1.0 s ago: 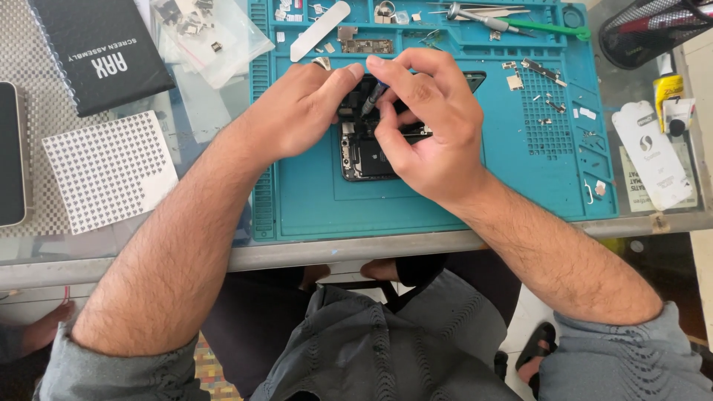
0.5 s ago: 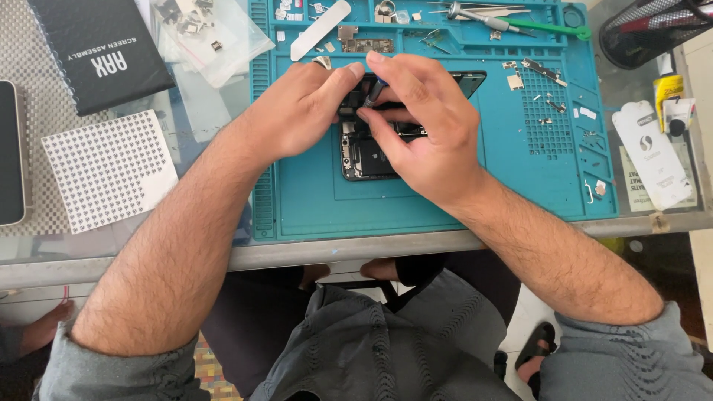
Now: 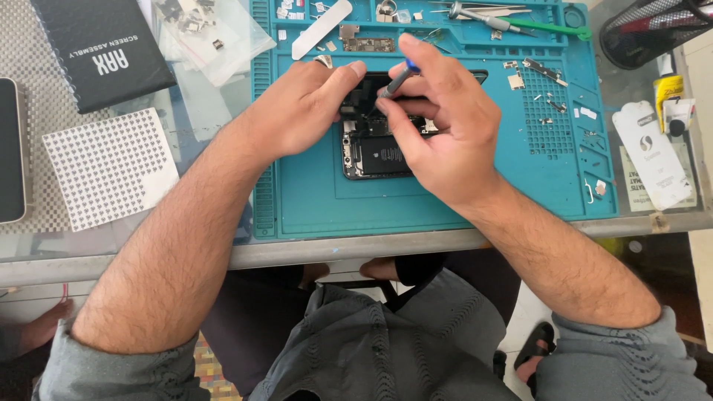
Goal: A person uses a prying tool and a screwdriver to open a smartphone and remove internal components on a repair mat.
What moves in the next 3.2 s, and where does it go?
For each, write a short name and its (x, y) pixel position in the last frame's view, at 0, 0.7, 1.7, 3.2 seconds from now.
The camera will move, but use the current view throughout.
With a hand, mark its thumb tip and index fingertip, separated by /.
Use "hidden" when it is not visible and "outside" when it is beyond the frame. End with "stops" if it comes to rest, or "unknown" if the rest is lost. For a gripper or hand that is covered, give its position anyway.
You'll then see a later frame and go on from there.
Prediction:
blue-capped precision screwdriver: (398, 80) (643, 100) (635, 77) (454, 7)
left hand: (353, 80)/(335, 97) (359, 61)/(312, 115) (358, 62)/(311, 117) (353, 64)/(301, 100)
right hand: (385, 99)/(409, 46) (625, 103)/(629, 95) (615, 81)/(616, 69) outside/(502, 15)

